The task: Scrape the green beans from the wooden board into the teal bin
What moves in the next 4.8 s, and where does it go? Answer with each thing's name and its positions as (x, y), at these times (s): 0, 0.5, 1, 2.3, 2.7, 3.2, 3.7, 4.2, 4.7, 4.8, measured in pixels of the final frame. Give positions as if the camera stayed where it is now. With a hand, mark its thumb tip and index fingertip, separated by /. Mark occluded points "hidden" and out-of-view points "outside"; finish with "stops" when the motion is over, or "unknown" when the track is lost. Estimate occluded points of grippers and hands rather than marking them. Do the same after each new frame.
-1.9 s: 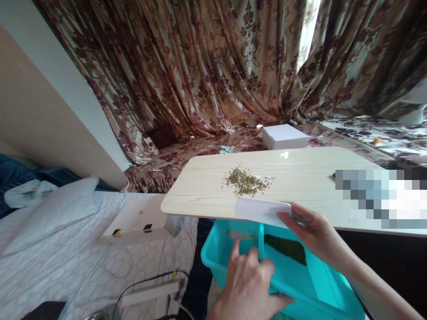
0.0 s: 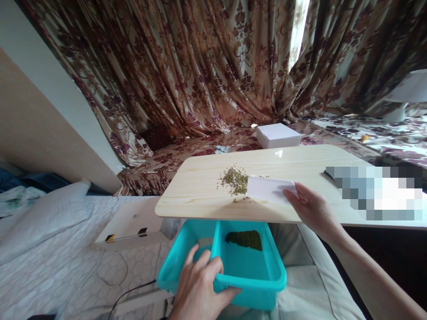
white plastic scraper: (272, 190) (268, 192) (275, 197) (265, 201) (257, 209) (256, 196) (255, 191) (254, 194) stops
teal two-compartment bin: (223, 262) (225, 263) (225, 260) (222, 262) (215, 260) stops
left hand: (225, 283)/(220, 280) (227, 283)/(220, 279) (229, 284)/(220, 278) (225, 284)/(218, 278) (219, 281)/(213, 278) stops
right hand: (282, 190)/(286, 197) (279, 191)/(283, 197) (287, 196)/(290, 202) (277, 201)/(280, 206) (272, 207)/(274, 211) (267, 197)/(273, 205) (265, 191)/(272, 200) (263, 194)/(269, 201) stops

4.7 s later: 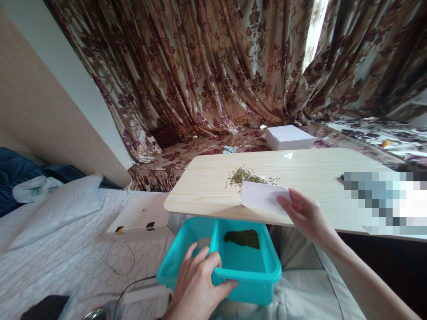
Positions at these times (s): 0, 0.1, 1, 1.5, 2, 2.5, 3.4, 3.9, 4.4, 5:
white plastic scraper: (265, 197) (264, 198) (265, 198) (267, 200) (264, 197) (259, 198) (257, 208) (287, 194) (277, 193) (279, 193)
teal two-compartment bin: (220, 258) (220, 258) (219, 258) (219, 258) (219, 258) (217, 257) (223, 258) (253, 265) (256, 266) (243, 262)
left hand: (225, 278)/(218, 275) (225, 278)/(218, 275) (225, 277)/(218, 275) (226, 278)/(218, 275) (225, 277)/(217, 275) (224, 275)/(216, 274) (228, 278)/(221, 276) (260, 294)/(249, 280) (269, 300)/(252, 280) (254, 292)/(241, 278)
right hand: (276, 197)/(283, 206) (276, 196)/(283, 206) (277, 198)/(283, 207) (278, 200)/(283, 208) (274, 196)/(280, 204) (271, 199)/(274, 206) (270, 208)/(271, 213) (299, 195)/(300, 198) (288, 192)/(289, 197) (290, 193)/(291, 197)

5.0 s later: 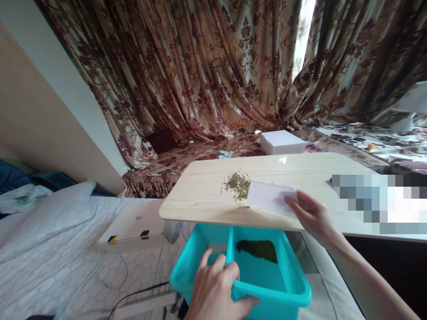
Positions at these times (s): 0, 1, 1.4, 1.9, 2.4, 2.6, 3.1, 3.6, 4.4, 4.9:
white plastic scraper: (272, 197) (267, 199) (270, 203) (266, 204) (272, 208) (272, 207) (266, 206) (268, 206) (266, 208) (250, 195)
teal two-compartment bin: (239, 268) (235, 268) (235, 267) (234, 267) (232, 267) (232, 267) (232, 267) (230, 267) (229, 267) (215, 264)
left hand: (250, 299)/(237, 286) (244, 294)/(233, 284) (243, 294)/(232, 284) (242, 293)/(232, 283) (241, 291)/(231, 282) (241, 291)/(230, 283) (240, 289)/(231, 282) (239, 289)/(230, 282) (236, 289)/(226, 284) (223, 281)/(214, 279)
right hand: (282, 197)/(284, 201) (276, 198)/(277, 201) (280, 202)/(280, 204) (276, 202)/(278, 207) (284, 207)/(288, 214) (283, 207)/(287, 214) (278, 205)/(278, 207) (279, 206)/(281, 210) (277, 208)/(278, 213) (259, 193)/(265, 202)

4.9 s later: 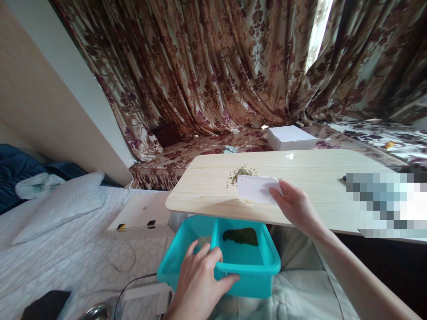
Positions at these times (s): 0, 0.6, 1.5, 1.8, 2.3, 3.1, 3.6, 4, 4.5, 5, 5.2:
white plastic scraper: (259, 189) (254, 208) (282, 198) (275, 200) (266, 200) (291, 184) (282, 189) (282, 191) (290, 198) stops
teal two-compartment bin: (221, 255) (220, 254) (288, 271) (287, 271) (283, 270) (240, 260) stops
left hand: (229, 272)/(221, 269) (228, 272)/(219, 268) (311, 310)/(286, 279) (313, 310)/(285, 277) (306, 307)/(282, 275) (248, 281)/(240, 274) stops
right hand: (269, 188)/(274, 197) (266, 204)/(273, 212) (294, 201)/(297, 208) (290, 202)/(294, 210) (278, 202)/(284, 210) (303, 183)/(304, 186) (292, 187)/(292, 190) (296, 190)/(299, 198) (305, 198)/(308, 206) stops

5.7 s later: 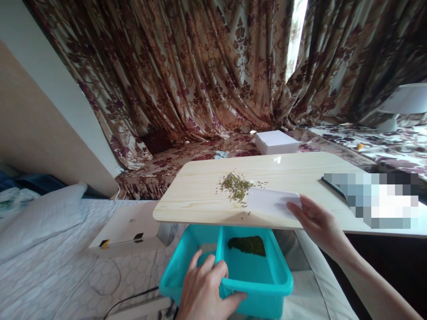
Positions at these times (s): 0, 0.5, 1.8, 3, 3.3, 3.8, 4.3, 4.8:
white plastic scraper: (273, 202) (274, 208) (263, 208) (272, 200) (273, 201) (276, 209) (273, 209) (264, 202)
teal two-compartment bin: (227, 268) (228, 267) (229, 267) (244, 267) (244, 268) (245, 268) (235, 266) (232, 266)
left hand: (232, 288)/(226, 282) (233, 289)/(226, 282) (235, 287)/(227, 281) (255, 296)/(240, 280) (258, 296)/(241, 281) (255, 293)/(242, 281) (243, 287)/(233, 280) (240, 286)/(230, 280)
right hand: (286, 203)/(289, 209) (287, 209)/(289, 213) (278, 209)/(278, 213) (284, 200)/(283, 202) (286, 203)/(287, 205) (291, 211)/(290, 210) (290, 211)/(287, 210) (277, 201)/(276, 204)

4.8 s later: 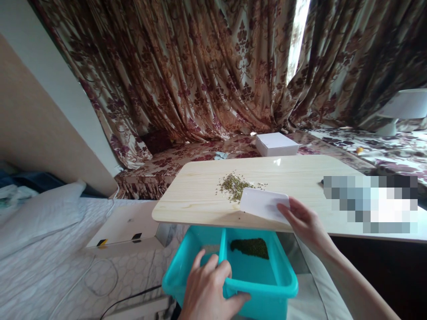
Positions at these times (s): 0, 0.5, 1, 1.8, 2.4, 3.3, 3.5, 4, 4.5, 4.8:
white plastic scraper: (264, 204) (271, 203) (267, 202) (263, 200) (256, 211) (266, 197) (264, 198) (261, 200) stops
teal two-compartment bin: (230, 268) (238, 270) (253, 274) (248, 274) (225, 268) (235, 272) (235, 272) (232, 271) stops
left hand: (239, 289)/(229, 283) (249, 296)/(237, 285) (271, 310)/(252, 287) (261, 308)/(244, 289) (235, 289)/(225, 283) (246, 296)/(234, 285) (245, 293)/(233, 284) (241, 291)/(231, 284) stops
right hand: (276, 204)/(275, 206) (284, 205)/(280, 203) (278, 203)/(276, 203) (275, 200)/(272, 200) (270, 209)/(266, 210) (276, 195)/(276, 196) (275, 196)/(274, 198) (273, 197)/(270, 196) (275, 198)/(273, 199) (271, 195)/(271, 200)

